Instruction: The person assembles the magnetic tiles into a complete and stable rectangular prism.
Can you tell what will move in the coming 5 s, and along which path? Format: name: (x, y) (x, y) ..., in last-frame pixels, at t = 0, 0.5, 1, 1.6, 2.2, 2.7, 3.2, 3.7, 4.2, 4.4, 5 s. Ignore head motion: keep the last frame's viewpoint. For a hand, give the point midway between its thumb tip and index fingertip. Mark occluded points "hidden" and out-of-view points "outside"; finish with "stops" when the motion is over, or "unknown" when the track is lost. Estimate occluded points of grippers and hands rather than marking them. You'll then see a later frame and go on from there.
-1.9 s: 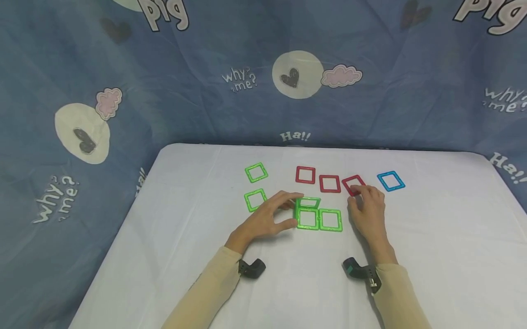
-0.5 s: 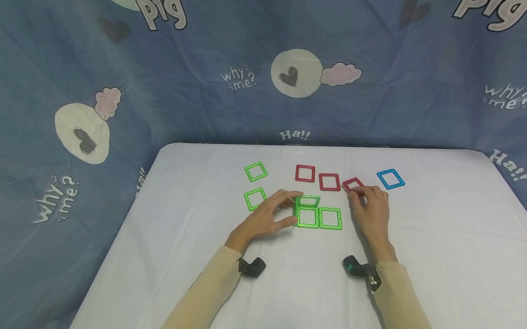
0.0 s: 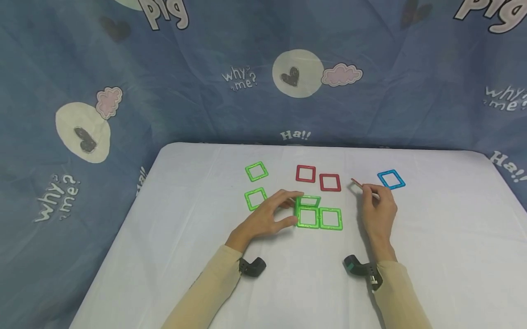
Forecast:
red and green square magnetic tile: (359, 185) (360, 186) (353, 188) (342, 195) (338, 197) (337, 199) (336, 199) (333, 200) stops
right hand: (357, 186) (362, 185) (355, 186) (344, 189) (339, 191) (338, 193) (336, 194) (335, 195) stops

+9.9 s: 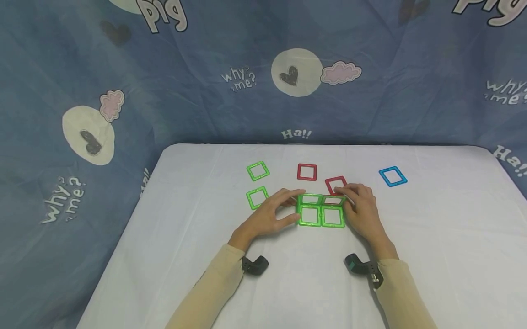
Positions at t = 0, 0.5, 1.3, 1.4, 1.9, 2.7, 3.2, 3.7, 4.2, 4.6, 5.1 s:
red and green square magnetic tile: (337, 186) (338, 189) (338, 189) (338, 190) (339, 190) (343, 187) (349, 182) (354, 190) (355, 193) (357, 193) (356, 199)
right hand: (332, 195) (332, 197) (333, 196) (333, 196) (333, 197) (335, 194) (343, 186) (353, 183) (356, 182) (354, 182) (351, 187)

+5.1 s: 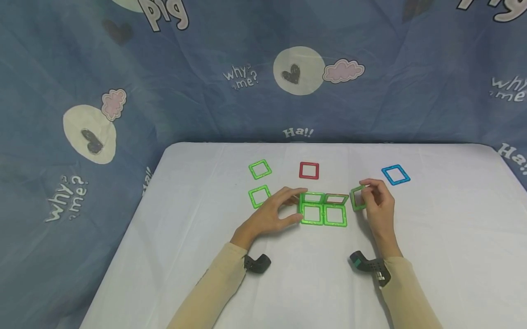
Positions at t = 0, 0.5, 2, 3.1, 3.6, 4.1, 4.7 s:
red and green square magnetic tile: (359, 197) (360, 203) (354, 210) (352, 211) stops
right hand: (354, 186) (353, 190) (346, 195) (342, 195) (339, 195) (340, 195) (357, 187)

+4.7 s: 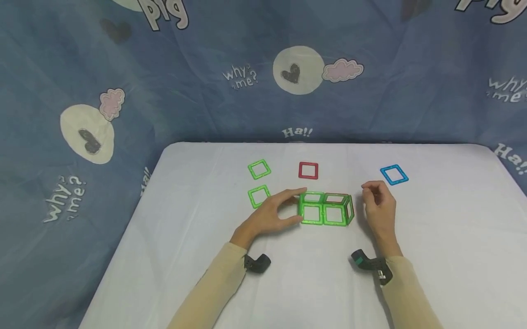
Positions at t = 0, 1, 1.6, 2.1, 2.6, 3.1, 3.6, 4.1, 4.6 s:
blue square magnetic tile: (394, 175) (393, 175) (393, 176) (386, 183) (384, 185) (389, 179) (394, 182) (379, 182) (368, 184)
right hand: (356, 187) (376, 185) (375, 186) (374, 188) (372, 190) (382, 183) (396, 181) (383, 178) (372, 178)

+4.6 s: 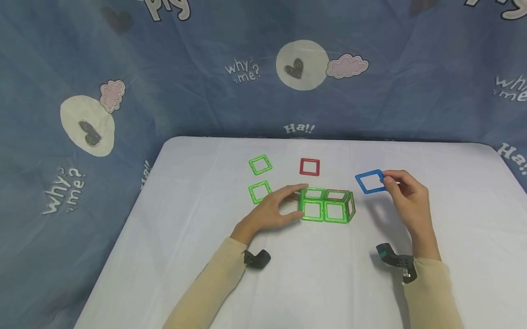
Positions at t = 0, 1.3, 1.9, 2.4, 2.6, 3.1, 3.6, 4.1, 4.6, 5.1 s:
blue square magnetic tile: (371, 182) (346, 201) (340, 211) (338, 214) (337, 215) stops
right hand: (375, 176) (345, 196) (336, 205) (333, 209) (332, 210) (330, 211) (330, 211) (343, 191) (344, 210) (344, 212)

